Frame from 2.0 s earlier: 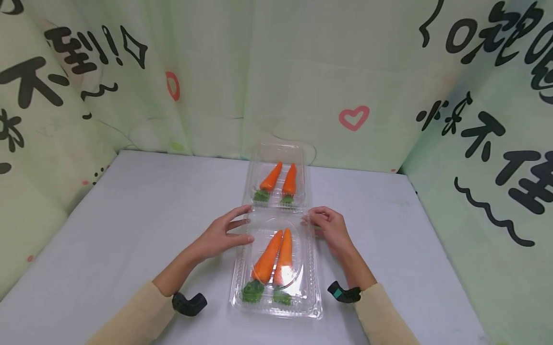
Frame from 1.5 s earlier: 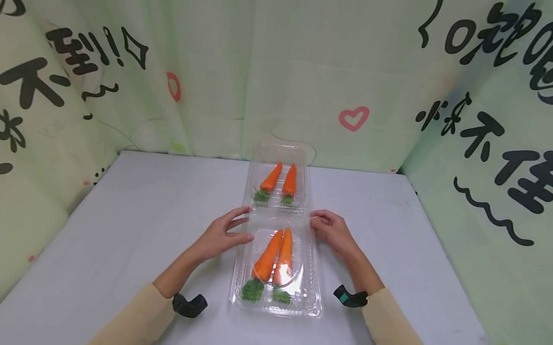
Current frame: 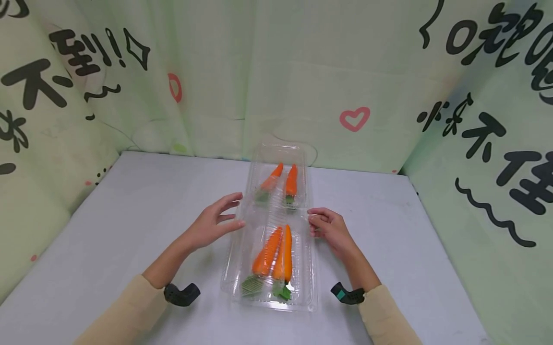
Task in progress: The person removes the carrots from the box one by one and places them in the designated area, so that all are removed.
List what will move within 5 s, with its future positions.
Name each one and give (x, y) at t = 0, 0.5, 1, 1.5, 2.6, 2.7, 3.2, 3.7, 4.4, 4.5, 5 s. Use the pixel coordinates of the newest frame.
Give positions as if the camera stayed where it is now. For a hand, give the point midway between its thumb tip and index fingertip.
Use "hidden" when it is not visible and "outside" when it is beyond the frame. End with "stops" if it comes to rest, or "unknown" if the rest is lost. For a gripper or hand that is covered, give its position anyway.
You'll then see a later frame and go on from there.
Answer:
clear plastic clamshell box: (270, 254) (268, 254) (267, 254) (266, 255) (260, 255) (259, 255) (255, 255) (253, 255) (250, 256) stops

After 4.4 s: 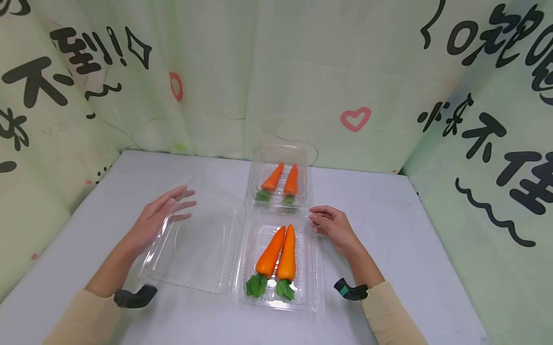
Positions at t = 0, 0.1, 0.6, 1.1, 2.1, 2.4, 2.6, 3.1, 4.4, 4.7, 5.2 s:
left hand: (193, 194) (191, 194) (186, 196) (184, 201) (191, 214) (192, 215) (192, 216) (195, 216) (209, 208) unknown
right hand: (317, 211) (317, 211) (320, 210) (326, 208) (312, 207) (307, 207) (305, 208) (300, 209) (291, 214) (289, 215) (287, 217)

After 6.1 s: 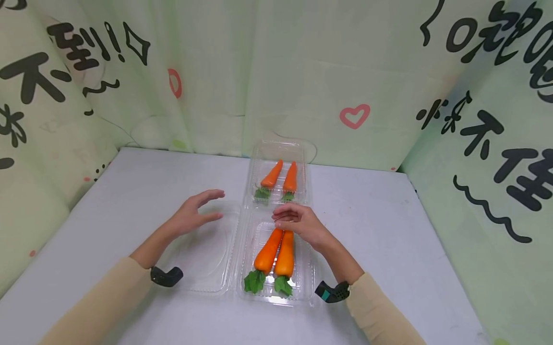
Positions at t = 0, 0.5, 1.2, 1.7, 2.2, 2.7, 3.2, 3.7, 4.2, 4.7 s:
left hand: (232, 203) (237, 203) (241, 204) stops
right hand: (282, 217) (279, 221) (275, 225) (272, 231) (271, 233) (269, 242) (269, 252) (272, 257) (272, 258) (271, 250)

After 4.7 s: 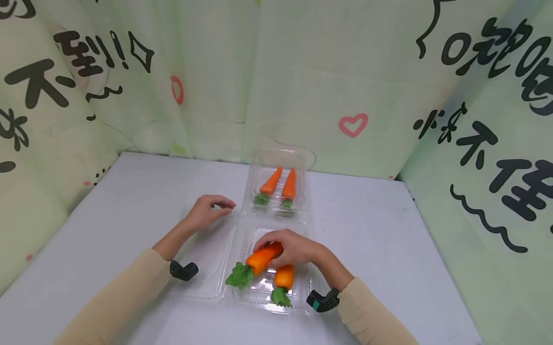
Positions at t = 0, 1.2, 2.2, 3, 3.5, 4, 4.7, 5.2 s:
orange carrot with green leaves: (262, 258) (264, 243) (270, 230) (276, 225) (280, 222) (285, 219) (296, 215) (301, 215)
right hand: (269, 256) (271, 241) (279, 230) (285, 225) (289, 222) (294, 218) (304, 214) (309, 215)

